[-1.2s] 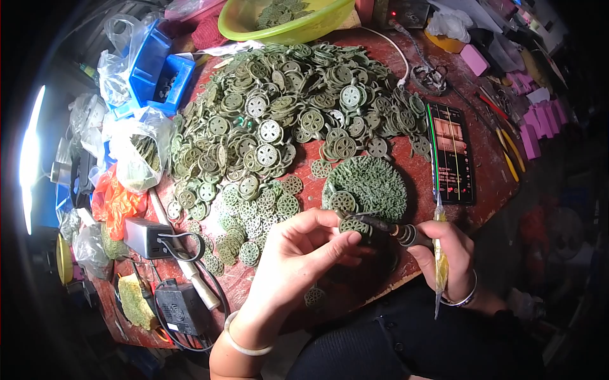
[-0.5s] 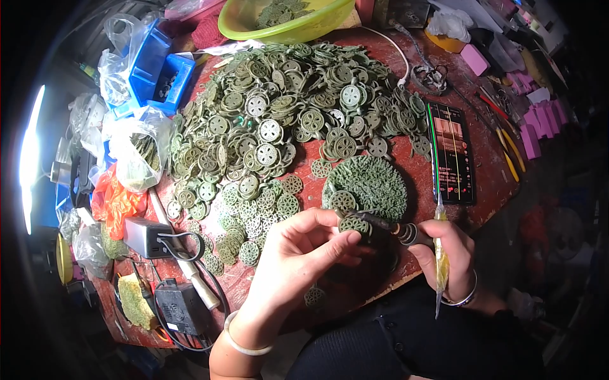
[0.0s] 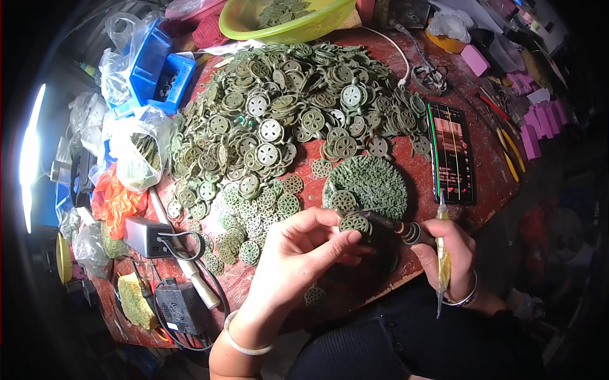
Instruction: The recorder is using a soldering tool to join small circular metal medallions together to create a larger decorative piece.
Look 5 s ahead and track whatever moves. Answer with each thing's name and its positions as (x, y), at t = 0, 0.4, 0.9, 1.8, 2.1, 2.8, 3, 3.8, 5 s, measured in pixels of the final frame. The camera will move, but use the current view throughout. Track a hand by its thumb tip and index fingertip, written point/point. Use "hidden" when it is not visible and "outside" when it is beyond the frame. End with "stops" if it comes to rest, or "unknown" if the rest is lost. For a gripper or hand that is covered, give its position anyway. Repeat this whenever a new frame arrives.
black soldering iron: (403, 230) (413, 224) (424, 225) (431, 216) (417, 235) (412, 233) (412, 233) (428, 225) (376, 208)
yellow double-ended carving tool: (443, 256) (448, 253) (455, 252) (461, 250) (452, 255) (451, 255) (451, 255) (457, 253) (427, 246)
right hand: (410, 244)/(423, 229) (416, 240)/(432, 227) (425, 239)/(440, 224) (430, 234)/(446, 220) (420, 249)/(434, 232) (418, 248)/(433, 232) (418, 248)/(433, 232) (426, 241)/(441, 227) (378, 241)/(390, 212)

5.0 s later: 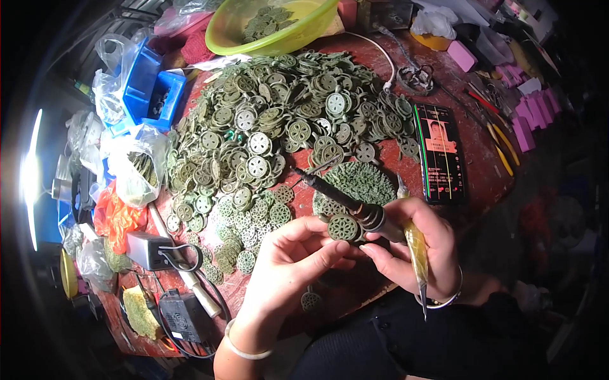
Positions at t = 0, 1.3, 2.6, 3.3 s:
black soldering iron: (364, 213) (389, 229) (390, 228) (434, 245)
yellow double-ended carving tool: (416, 248) (431, 258) (432, 256) (474, 247)
green lattice medallion: (344, 228) (360, 193) stops
left hand: (338, 246)/(338, 230) (366, 336)/(339, 327) (374, 280)/(373, 260) (364, 274)/(359, 256)
right hand: (368, 245)/(377, 216) (393, 258)/(412, 230) (403, 249)/(419, 229) (422, 275)/(407, 241)

